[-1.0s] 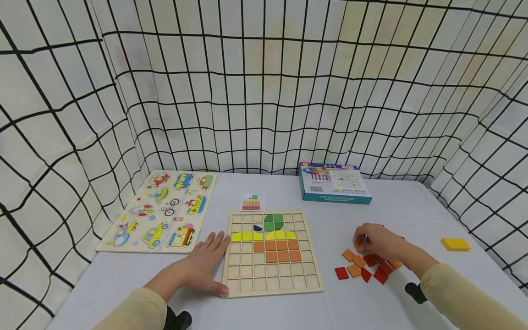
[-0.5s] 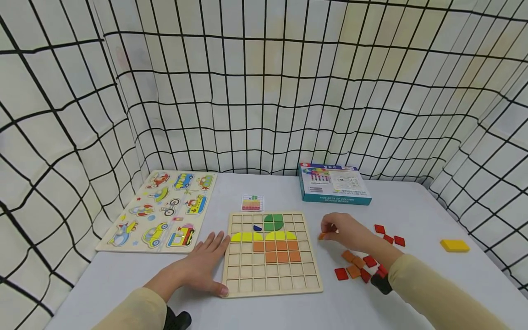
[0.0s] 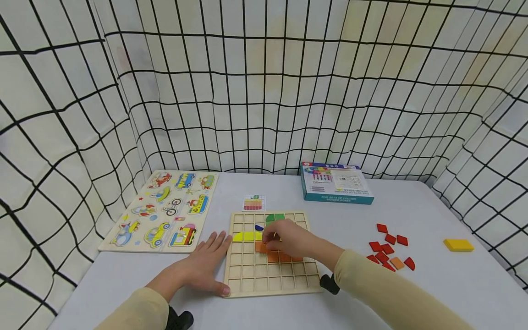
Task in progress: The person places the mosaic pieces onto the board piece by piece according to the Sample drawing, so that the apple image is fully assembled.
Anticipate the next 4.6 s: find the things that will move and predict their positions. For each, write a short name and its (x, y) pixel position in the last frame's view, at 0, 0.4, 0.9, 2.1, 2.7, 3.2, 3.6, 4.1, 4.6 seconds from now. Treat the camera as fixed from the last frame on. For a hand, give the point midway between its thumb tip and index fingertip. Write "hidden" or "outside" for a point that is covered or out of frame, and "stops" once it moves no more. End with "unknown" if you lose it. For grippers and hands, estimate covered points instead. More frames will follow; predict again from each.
orange square tile: (265, 246) (260, 257) stops
orange square tile: (350, 254) (350, 254) (350, 254) (346, 252) (331, 241) (263, 236) (250, 244) stops
right hand: (256, 246) (250, 253) (251, 254) (333, 253) (318, 241) (254, 238) (239, 242) (238, 244) (257, 239)

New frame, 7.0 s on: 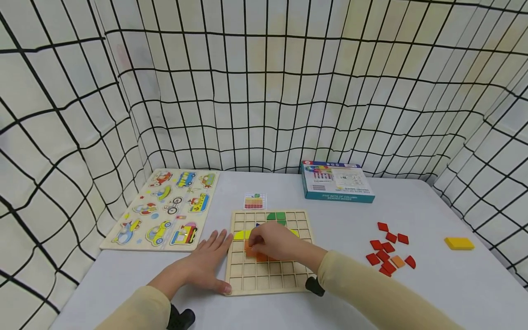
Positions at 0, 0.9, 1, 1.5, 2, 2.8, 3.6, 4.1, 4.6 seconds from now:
orange square tile: (357, 269) (357, 269) (357, 269) (357, 269) (357, 269) (357, 269) (356, 266) (289, 246) (241, 243)
right hand: (240, 248) (240, 253) (240, 254) (248, 252) (256, 256) (348, 241) (340, 263) (279, 243) (232, 240)

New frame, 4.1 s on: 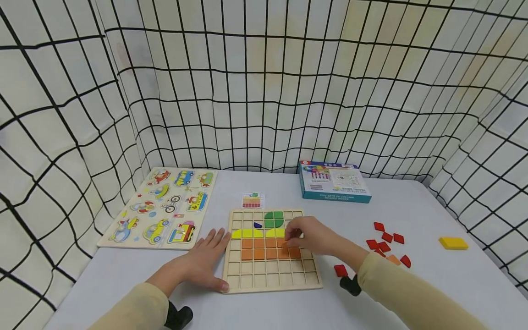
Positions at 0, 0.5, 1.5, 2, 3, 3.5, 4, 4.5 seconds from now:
orange square tile: (286, 245) (238, 242) stops
orange square tile: (394, 260) (394, 260) (394, 260) (394, 260) (392, 259) (394, 257) (322, 240) (253, 249)
right hand: (277, 242) (230, 238) (226, 242) (244, 236) (377, 258) (379, 257) (311, 238) (245, 245)

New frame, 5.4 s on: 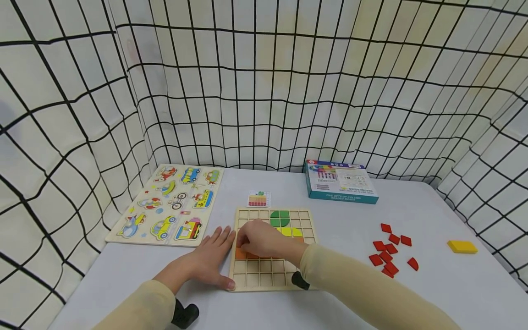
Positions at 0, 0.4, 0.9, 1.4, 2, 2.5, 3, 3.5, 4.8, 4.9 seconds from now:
red square tile: (347, 271) (347, 271) (347, 271) (347, 271) (346, 270) (332, 261) (261, 259) (240, 265) stops
right hand: (230, 248) (233, 245) (295, 229) (349, 235) (333, 270) (320, 259) (253, 256) (231, 261) (231, 262) (235, 260)

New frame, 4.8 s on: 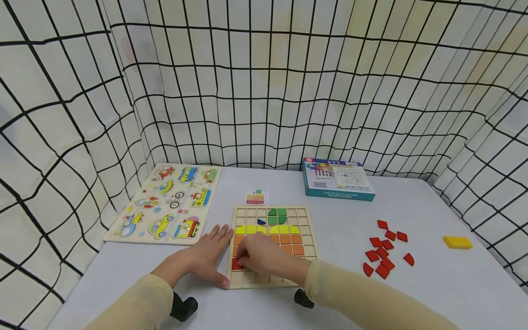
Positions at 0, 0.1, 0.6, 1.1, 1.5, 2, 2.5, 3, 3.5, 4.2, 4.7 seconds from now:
red square tile: (383, 225) (383, 225) (383, 225) (383, 225) (382, 223) (340, 221) (278, 241) (251, 263) stops
right hand: (229, 260) (232, 258) (323, 229) (371, 222) (371, 225) (330, 220) (271, 237) (242, 259) (240, 261) (259, 248) (348, 229)

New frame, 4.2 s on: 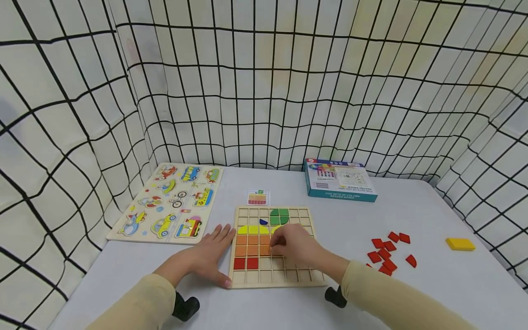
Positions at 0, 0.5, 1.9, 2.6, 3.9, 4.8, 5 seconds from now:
red square tile: (378, 243) (378, 243) (307, 241) (266, 262) stops
red square tile: (404, 237) (404, 237) (404, 237) (404, 237) hidden (406, 236) (396, 230)
right hand: (261, 248) (350, 230) (298, 239) (254, 258) (358, 225) (392, 236) (382, 231)

